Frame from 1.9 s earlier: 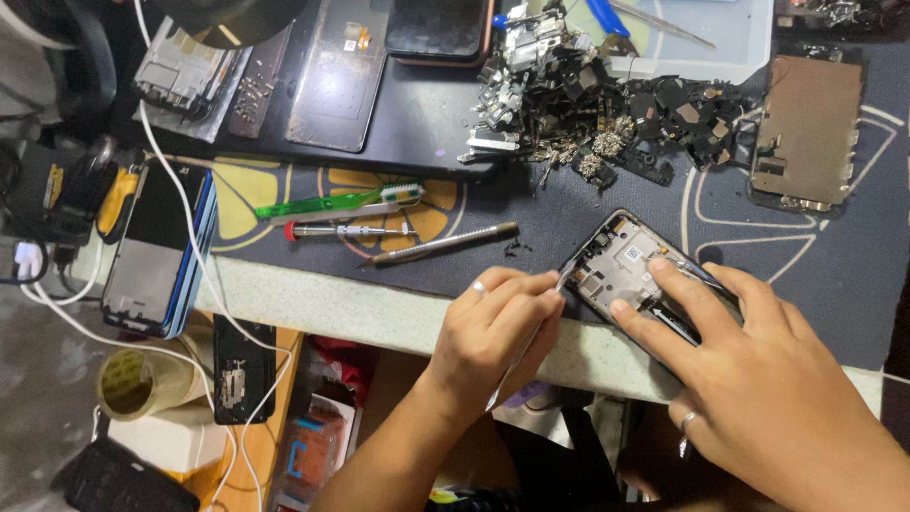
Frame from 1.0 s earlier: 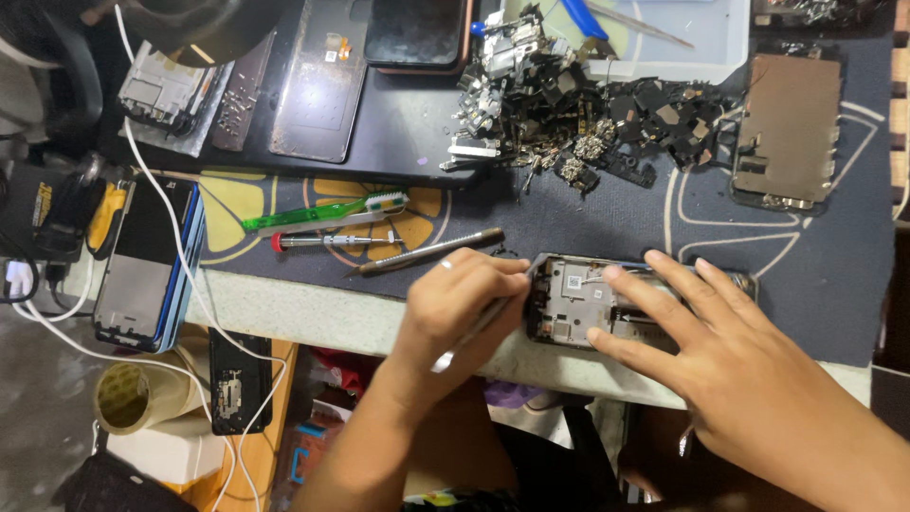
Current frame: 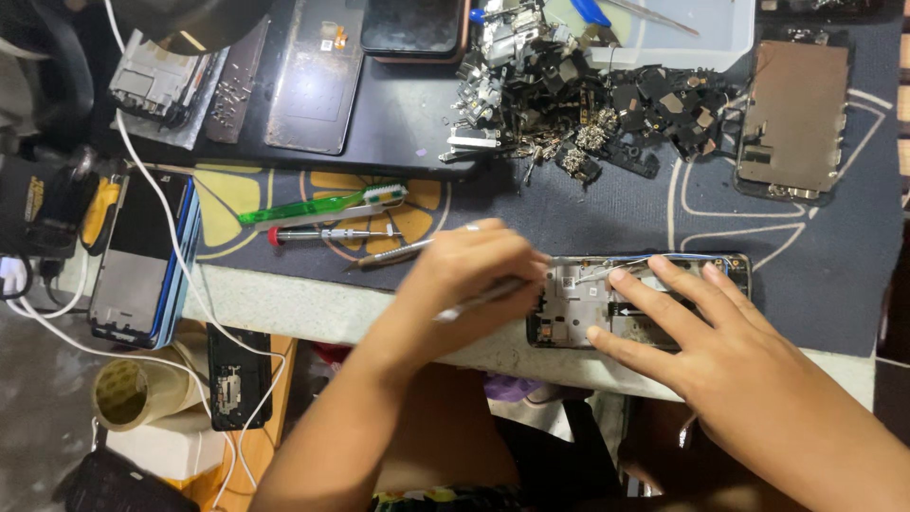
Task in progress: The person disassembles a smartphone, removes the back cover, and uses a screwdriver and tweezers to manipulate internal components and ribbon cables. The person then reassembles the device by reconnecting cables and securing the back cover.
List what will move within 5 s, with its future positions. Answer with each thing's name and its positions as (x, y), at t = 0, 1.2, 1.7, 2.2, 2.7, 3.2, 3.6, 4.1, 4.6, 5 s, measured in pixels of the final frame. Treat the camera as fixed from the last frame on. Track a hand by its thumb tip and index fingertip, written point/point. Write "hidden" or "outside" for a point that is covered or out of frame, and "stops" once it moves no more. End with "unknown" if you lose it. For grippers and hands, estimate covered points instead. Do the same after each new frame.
opened smartphone chassis: (640, 302) (597, 323) (604, 322) (594, 324) (591, 328) (590, 329) (594, 325) (610, 325) (696, 236) (614, 175)
slim silver blade pry tool: (491, 293) (479, 341) (513, 333) (438, 344) (442, 336) (443, 337) (472, 348) (499, 360) (441, 300) (467, 223)
left hand: (537, 292)/(528, 280) (520, 342)/(508, 326) (548, 328)/(537, 315) (485, 333)/(484, 323) (494, 322)/(480, 317) (495, 322)/(483, 317) (505, 333)/(510, 317) (513, 332)/(521, 314) (494, 247)/(496, 239) (520, 190)/(513, 160)
right hand: (704, 370)/(596, 324) (646, 398)/(565, 358) (634, 407)/(587, 370) (636, 398)/(575, 353) (621, 377)/(584, 285) (624, 383)/(591, 297) (641, 379)/(691, 266) (675, 307)/(663, 256) (833, 282)/(830, 227) (611, 282)/(643, 221)

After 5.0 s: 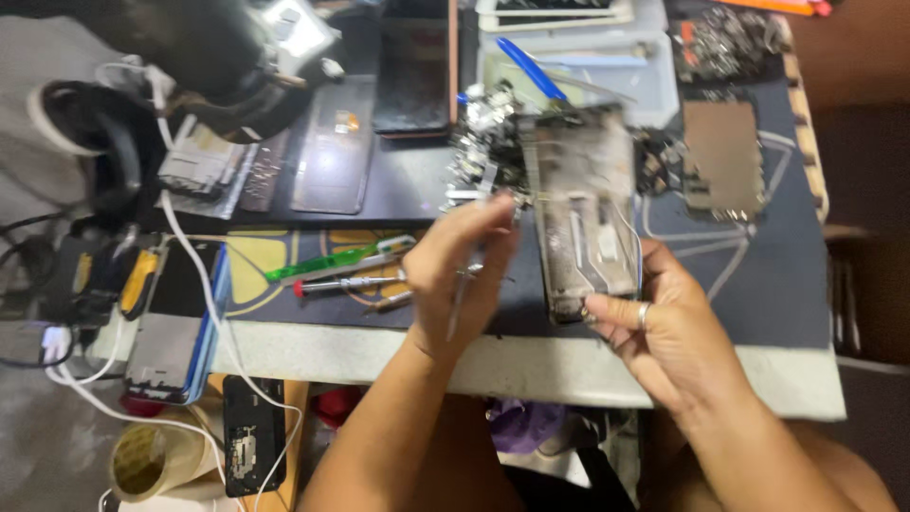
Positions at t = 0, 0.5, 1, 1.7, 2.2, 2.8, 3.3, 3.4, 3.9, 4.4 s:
opened smartphone chassis: (586, 213) (603, 207) (686, 151) (683, 149) (655, 147) (656, 142) (636, 157) (621, 163) stops
slim silver blade pry tool: (471, 256) (498, 249) (499, 260) (518, 290) (524, 296) (525, 306) (531, 313) (514, 319) (560, 211) (561, 232)
left hand: (510, 227)/(503, 203) (548, 251)/(545, 209) (536, 233)/(545, 212) (565, 264)/(568, 243) (573, 271)/(577, 250) (581, 285)/(579, 263) (570, 284)/(580, 262) (564, 276)/(573, 254) (614, 194)/(610, 153) (619, 218)/(607, 201)
right hand: (596, 302)/(616, 249) (589, 291)/(600, 222) (647, 232)/(677, 160) (679, 194)/(678, 158) (677, 185)/(647, 154) (701, 172)/(619, 157) (686, 188)/(606, 173) (668, 187)/(593, 179) (649, 215)/(589, 204) (646, 227)/(605, 199)

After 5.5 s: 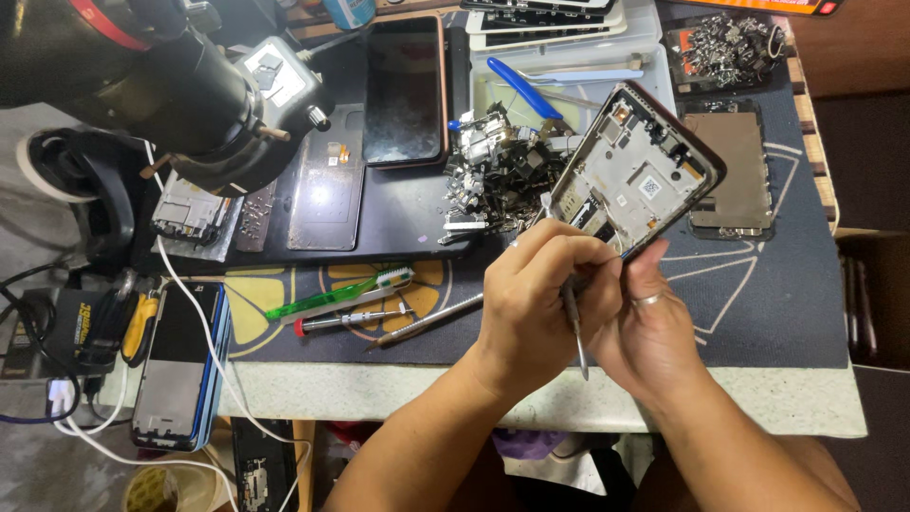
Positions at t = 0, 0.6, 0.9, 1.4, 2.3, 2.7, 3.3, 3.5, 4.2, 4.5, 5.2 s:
opened smartphone chassis: (623, 192) (620, 192) (599, 198) (610, 188) (597, 194) (600, 186) (694, 152) (701, 152) (696, 151) (692, 148) (704, 168)
slim silver blade pry tool: (569, 292) (563, 297) (554, 300) (550, 308) (527, 327) (526, 296) (476, 270) (488, 289) (567, 312) (582, 315) (474, 246)
left hand: (611, 269)/(601, 249) (614, 265)/(596, 217) (608, 263)/(581, 217) (600, 260)/(579, 232) (592, 273)/(560, 252) (589, 277)/(560, 228) (451, 309)/(520, 231) (484, 292)/(545, 242) (587, 304)/(601, 291) (597, 318)/(611, 301) (490, 261)/(429, 243)
right hand: (660, 250)/(593, 221) (662, 247)/(593, 221) (644, 254)/(599, 210) (636, 247)/(607, 192) (608, 260)/(600, 191) (612, 259)/(604, 192) (672, 216)/(685, 148) (682, 215)/(693, 149) (694, 207)/(694, 147) (697, 200)/(688, 142) (721, 195)/(708, 144)

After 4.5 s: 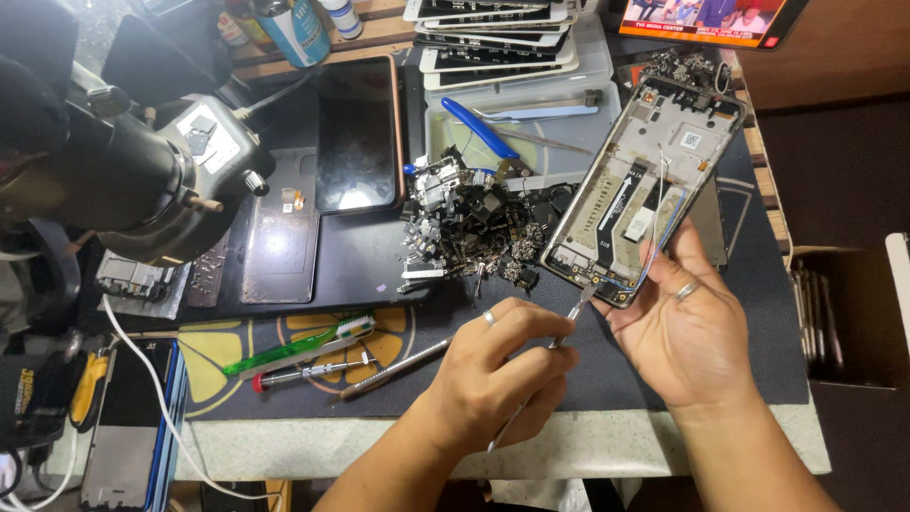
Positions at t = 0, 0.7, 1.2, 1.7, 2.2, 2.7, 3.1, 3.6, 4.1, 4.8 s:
opened smartphone chassis: (644, 192) (657, 213) (631, 252) (607, 267) (585, 291) (613, 265) (607, 271) (603, 274) (602, 272) (462, 337)
slim silver blade pry tool: (540, 370) (422, 313) (343, 388) (370, 353) stops
red-capped precision screwdriver: (310, 373) (310, 373) (310, 373) (310, 373) (322, 368) (334, 363) (324, 365) (312, 366) (313, 363) (303, 356)
left hand: (557, 371)/(567, 357) (438, 328)/(371, 316) (340, 396)/(339, 374) (258, 397)/(254, 389) (339, 375)/(332, 359) (358, 368)/(355, 363) (342, 368)/(347, 364) (349, 360)/(346, 360) stops
right hand: (651, 247)/(641, 185) (674, 241)/(660, 187) (680, 233)/(628, 206) (656, 245)/(608, 227) (611, 279)/(573, 225) (633, 274)/(599, 233) (631, 276)/(588, 234) (631, 278)/(592, 240) (625, 279)/(579, 236) (469, 353)/(438, 343)

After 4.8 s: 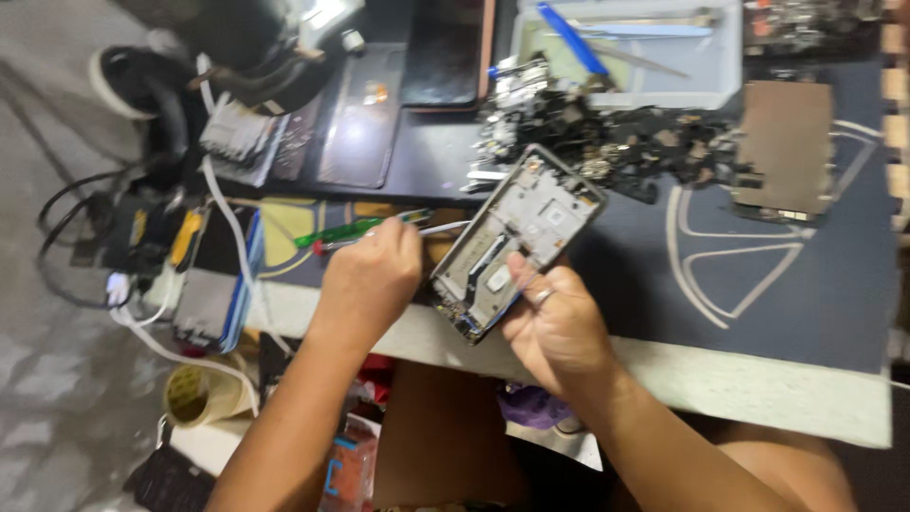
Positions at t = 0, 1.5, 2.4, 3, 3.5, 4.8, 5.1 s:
opened smartphone chassis: (515, 243) (527, 232) (757, 284) (810, 315) (753, 316) (656, 267) (652, 265)
red-capped precision screwdriver: (363, 245) (317, 267) (441, 301) (433, 277) (495, 288) (494, 388) (532, 408)
brownish metal pen tool: (453, 268) (453, 268) (460, 274) (418, 246) (420, 253) stops
left hand: (399, 252)/(401, 249) (304, 261)/(292, 250) (452, 278)/(458, 263) (440, 258)/(447, 250) (504, 277)/(509, 273) (511, 378)/(503, 374) (520, 428)/(549, 387)
right hand: (519, 258)/(491, 246) (540, 240)/(505, 206) (801, 301)/(759, 257) (883, 348)/(838, 306) (820, 344)/(773, 306) (696, 275)/(667, 252) (691, 274)/(666, 247)

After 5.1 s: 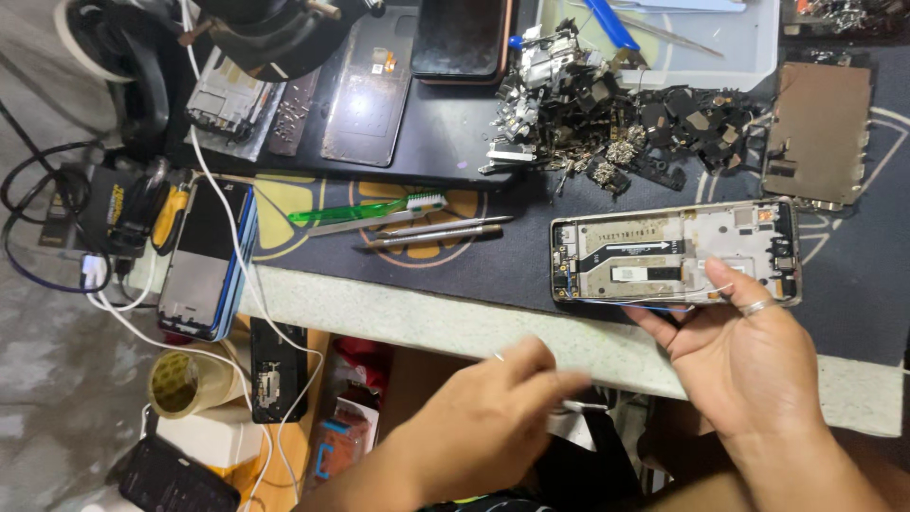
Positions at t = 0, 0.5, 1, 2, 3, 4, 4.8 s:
opened smartphone chassis: (675, 255) (675, 258) (680, 256) (674, 252) (681, 279) (637, 288) (625, 288)
red-capped precision screwdriver: (555, 402) (490, 235) (463, 235) (410, 272) (466, 249) (509, 231) (548, 276)
left hand: (541, 423)/(573, 381) (495, 253)/(493, 232) (464, 241)/(411, 197) (429, 278)/(467, 257) (500, 244)/(444, 197) (537, 240)/(496, 195) (568, 284)/(553, 254)
right hand: (718, 264)/(690, 236) (717, 267)/(697, 235) (724, 260)/(696, 237) (718, 261)/(701, 229) (715, 351)/(805, 246) (593, 335)/(621, 252) (665, 329)/(629, 299)

